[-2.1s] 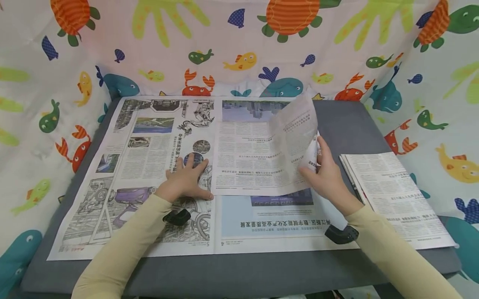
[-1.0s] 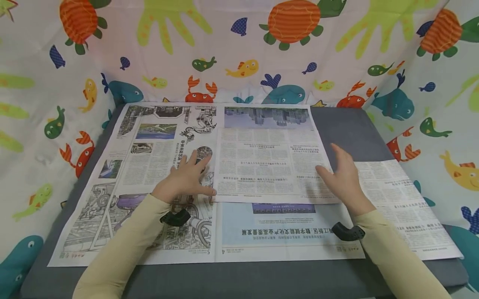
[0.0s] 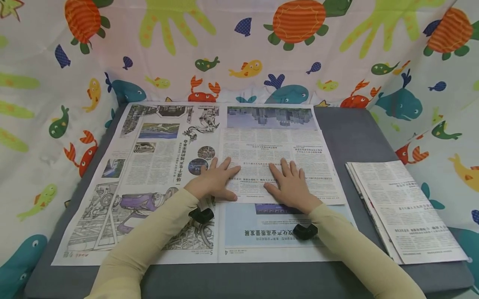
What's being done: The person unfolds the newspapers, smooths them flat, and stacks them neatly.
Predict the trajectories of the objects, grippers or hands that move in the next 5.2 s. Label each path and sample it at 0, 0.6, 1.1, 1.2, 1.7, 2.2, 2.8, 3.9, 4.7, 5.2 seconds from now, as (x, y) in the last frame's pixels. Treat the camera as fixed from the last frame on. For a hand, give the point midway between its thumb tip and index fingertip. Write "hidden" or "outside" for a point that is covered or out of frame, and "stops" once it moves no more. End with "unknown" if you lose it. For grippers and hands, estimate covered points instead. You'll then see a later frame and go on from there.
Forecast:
newspaper with orange page: (278, 164) (278, 164) (275, 164) (274, 164) (240, 149) (225, 148) (228, 163) hidden (229, 162) (228, 164)
right hand: (270, 173) (303, 174) (309, 171) (310, 171) (308, 174) (303, 173) (279, 166) unknown

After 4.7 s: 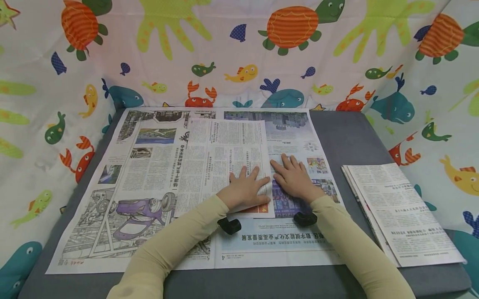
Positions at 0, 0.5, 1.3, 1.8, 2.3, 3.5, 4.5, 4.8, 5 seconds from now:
newspaper with orange page: (226, 166) (225, 168) (203, 165) (201, 165) (210, 166) (207, 166) (207, 169) (201, 183) (203, 191)
left hand: (271, 187) (256, 169) (154, 130) (122, 155) (145, 167) (223, 164) (194, 167) (206, 183) (222, 191)
right hand: (275, 167) (275, 167) (236, 183) (252, 185) (263, 182) (230, 166) (264, 163) (264, 156) (260, 152)

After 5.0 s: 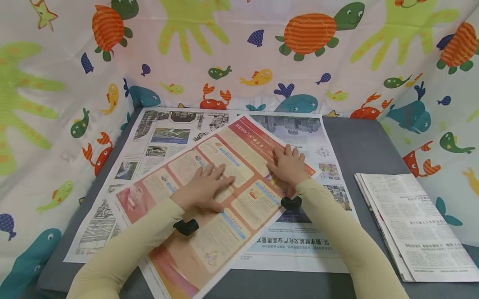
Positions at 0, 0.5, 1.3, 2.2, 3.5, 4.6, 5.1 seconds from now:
newspaper with orange page: (213, 191) (231, 191) (239, 179) stops
right hand: (272, 155) (255, 165) (252, 165) (253, 163) (223, 172) (184, 188) (187, 183)

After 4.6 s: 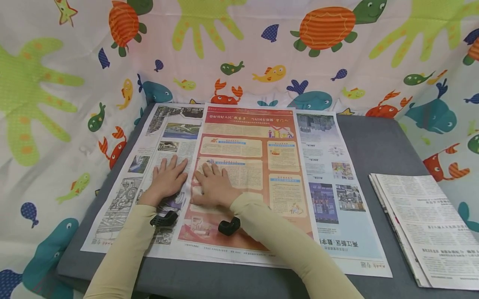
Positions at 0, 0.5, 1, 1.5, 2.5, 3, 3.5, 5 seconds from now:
newspaper with orange page: (247, 174) (247, 175) (247, 174) (250, 175) (261, 177) (249, 175) (243, 175) (238, 176)
left hand: (189, 165) (190, 166) (191, 167) (199, 169) (180, 169) (163, 168) (157, 167) (152, 168)
right hand: (195, 184) (198, 179) (201, 178) (206, 164) (317, 128) unknown

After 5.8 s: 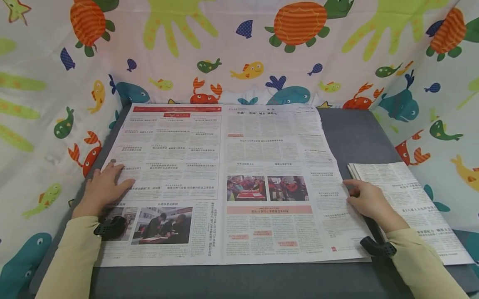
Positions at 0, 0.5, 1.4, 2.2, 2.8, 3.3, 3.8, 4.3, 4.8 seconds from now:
left hand: (132, 172) (132, 172) (132, 172) (164, 160) (230, 161) (216, 160) (156, 155) (147, 156) (148, 156)
right hand: (347, 191) (348, 188) (345, 186) (319, 165) (231, 163) (246, 164) (294, 160) (300, 161) (353, 162)

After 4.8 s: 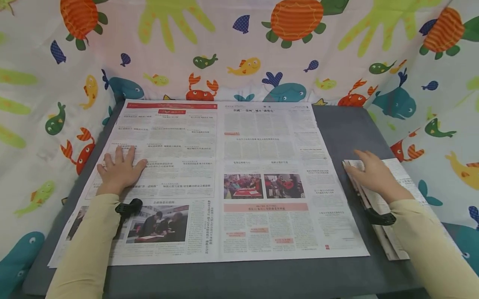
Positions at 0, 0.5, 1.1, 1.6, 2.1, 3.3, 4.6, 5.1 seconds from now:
folded text newspaper: (400, 205) (400, 205) (398, 205) (400, 202) (397, 198) (382, 181) (251, 179) (251, 179)
right hand: (348, 160) (365, 192) (364, 192) (370, 191) (377, 188) (382, 166) (230, 150) (222, 159)

